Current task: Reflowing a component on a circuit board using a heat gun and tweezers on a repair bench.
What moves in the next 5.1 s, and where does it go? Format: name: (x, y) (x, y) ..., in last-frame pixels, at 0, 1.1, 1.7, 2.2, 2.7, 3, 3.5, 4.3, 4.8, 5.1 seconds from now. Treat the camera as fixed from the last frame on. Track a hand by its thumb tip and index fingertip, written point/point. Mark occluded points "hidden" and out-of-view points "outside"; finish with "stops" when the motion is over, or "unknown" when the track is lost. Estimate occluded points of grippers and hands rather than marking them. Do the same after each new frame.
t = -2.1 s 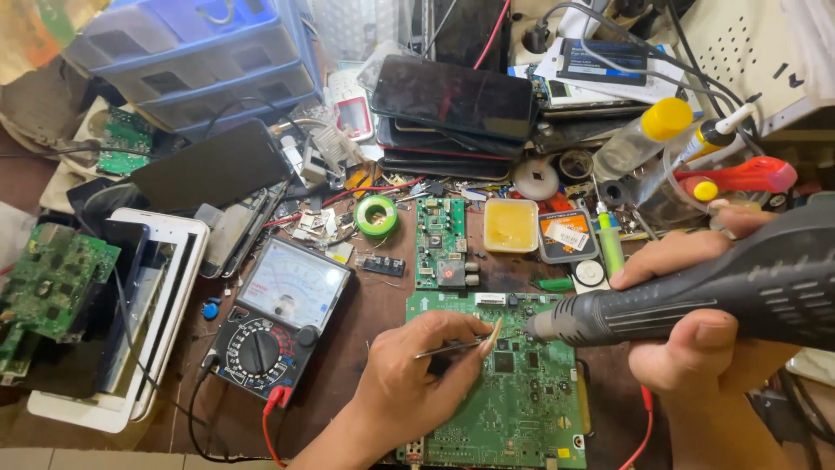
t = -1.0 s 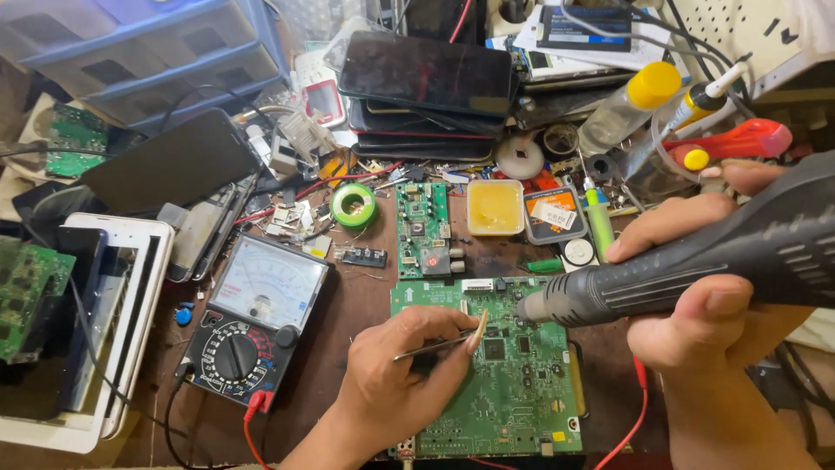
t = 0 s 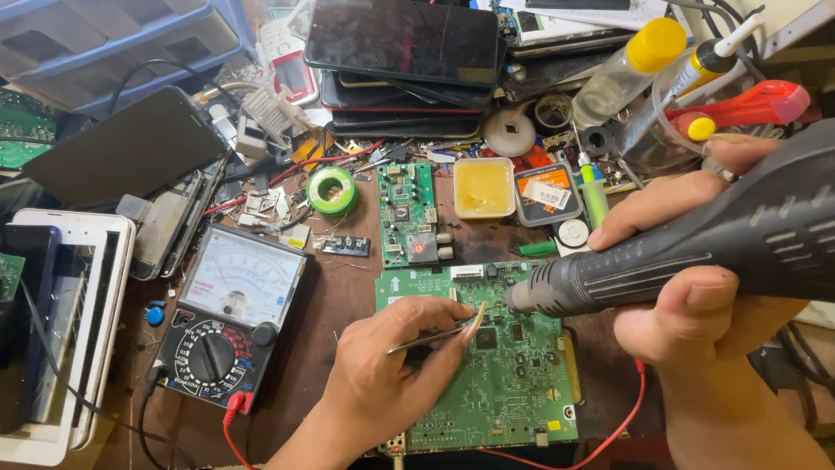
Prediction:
right hand: (671, 247)/(654, 273) (672, 249)/(655, 266) (674, 244)/(663, 259) (663, 252)/(640, 288) (669, 251)/(634, 295) (691, 274)/(620, 278) (665, 247)/(627, 283) (663, 254)/(614, 272) (654, 251)/(617, 267) (687, 269)/(610, 274)

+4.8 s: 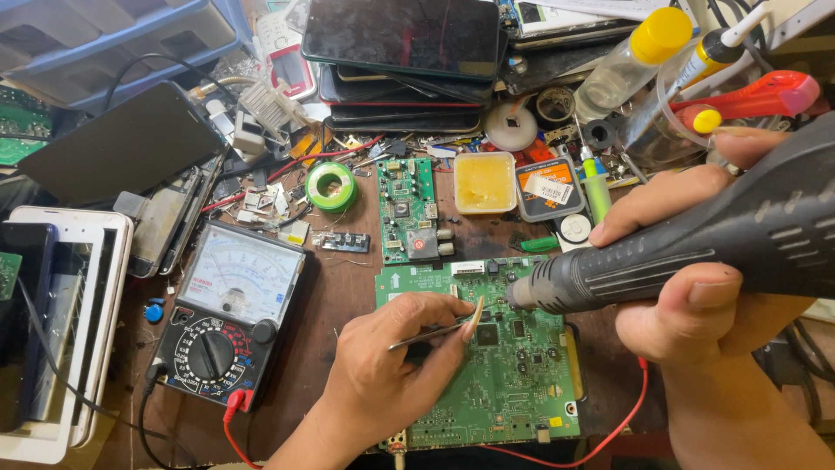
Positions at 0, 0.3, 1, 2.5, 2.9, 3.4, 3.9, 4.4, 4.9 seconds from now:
black heat gun: (710, 240) (710, 239) (786, 228) (754, 219) (724, 227) (726, 226) (713, 228) (716, 228) (709, 230)
metal tweezers: (436, 333) (436, 332) (426, 336) (424, 348) (435, 341) (439, 337) stops
left hand: (466, 329)/(460, 311) (466, 327)/(461, 309) (464, 328)/(443, 323) (458, 343)/(441, 335) (467, 336)/(454, 329) (468, 331)/(459, 320) (468, 333)/(463, 315) stops
right hand: (659, 248)/(620, 264) (693, 266)/(613, 271) (696, 268)/(642, 263) (762, 237)/(688, 215) (712, 251)/(644, 272) (708, 248)/(636, 265) (687, 258)/(658, 235) (686, 254)/(643, 262) (677, 260)/(616, 272)

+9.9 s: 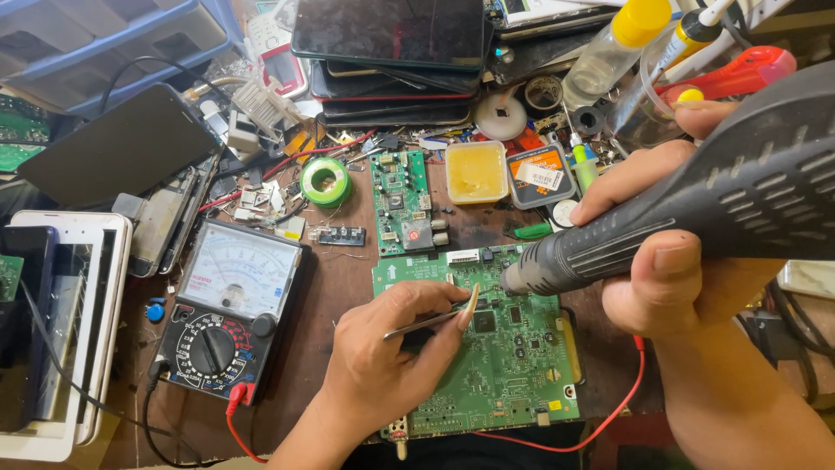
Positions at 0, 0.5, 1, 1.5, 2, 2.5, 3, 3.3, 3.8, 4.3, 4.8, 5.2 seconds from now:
black heat gun: (685, 200) (684, 199) (686, 199) (686, 198) (688, 199) (731, 194) (735, 192) (723, 197) (699, 202) (702, 198) (706, 194) (719, 188)
left hand: (462, 315)/(448, 310) (463, 316)/(457, 298) (465, 317)/(458, 299) (467, 315)/(461, 297) (467, 317)/(460, 299) (465, 318)/(451, 303) (466, 317)/(449, 308) (467, 318)/(448, 311) (466, 316)/(455, 307) (465, 318)/(450, 311) (463, 315)/(454, 302) (467, 318)/(447, 310)
right hand: (658, 229)/(609, 239) (652, 229)/(602, 244) (658, 225)/(603, 240) (657, 229)/(607, 241) (661, 227)/(622, 233) (660, 235)/(637, 199) (661, 237)/(641, 186) (665, 236)/(619, 227) (665, 233)/(613, 243) (672, 230)/(626, 225) (661, 235)/(642, 193) (664, 225)/(606, 236)

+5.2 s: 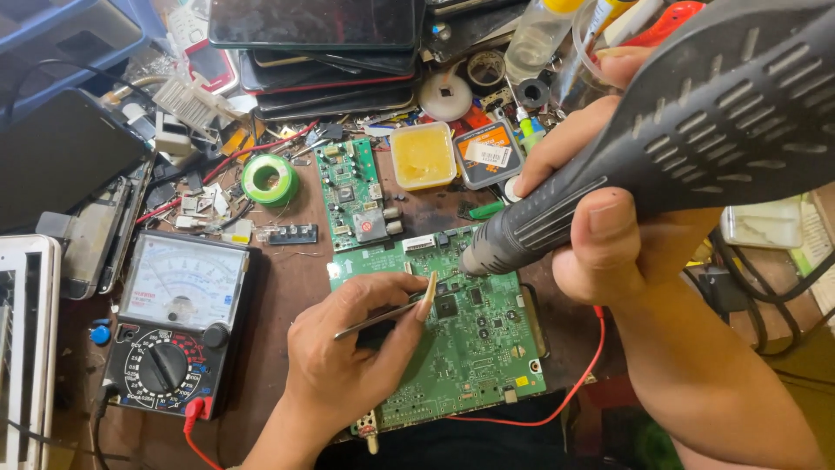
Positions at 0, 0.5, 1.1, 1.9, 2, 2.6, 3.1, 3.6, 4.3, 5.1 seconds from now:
black heat gun: (639, 150) (637, 152) (620, 162) (634, 153) (638, 145) (652, 146) (641, 149) (643, 149) (629, 158) (625, 158)
right hand: (585, 192)/(543, 210) (584, 195)/(549, 208) (594, 197)/(564, 200) (598, 194)/(561, 202) (600, 194)/(548, 197) (592, 205)/(545, 190) (589, 207)/(557, 162) (596, 200)/(552, 197) (583, 204)/(551, 218) (580, 204)/(549, 221)

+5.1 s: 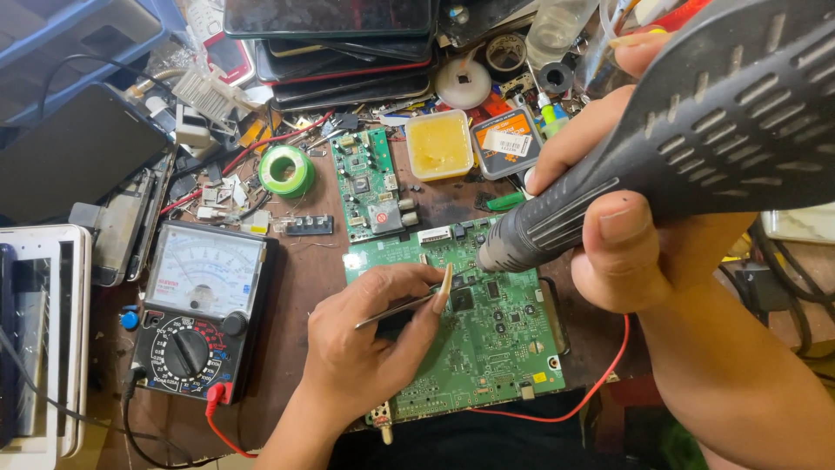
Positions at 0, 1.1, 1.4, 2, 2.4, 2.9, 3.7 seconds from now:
black heat gun: (652, 146) (653, 144) (653, 144) (653, 143) (662, 141) (665, 136) (769, 119)
metal tweezers: (403, 308) (402, 308) (402, 308) (401, 308) (402, 309) (400, 308) (383, 329)
left hand: (438, 299)/(423, 292) (437, 298)/(423, 291) (437, 298)/(423, 291) (436, 299)/(422, 291) (439, 298)/(423, 289) (434, 298)/(428, 279) (426, 317)/(409, 306)
right hand: (600, 197)/(568, 214) (600, 196)/(566, 197) (600, 193)/(565, 200) (603, 198)/(577, 177) (603, 198)/(578, 166) (599, 200)/(555, 187) outside/(702, 92)

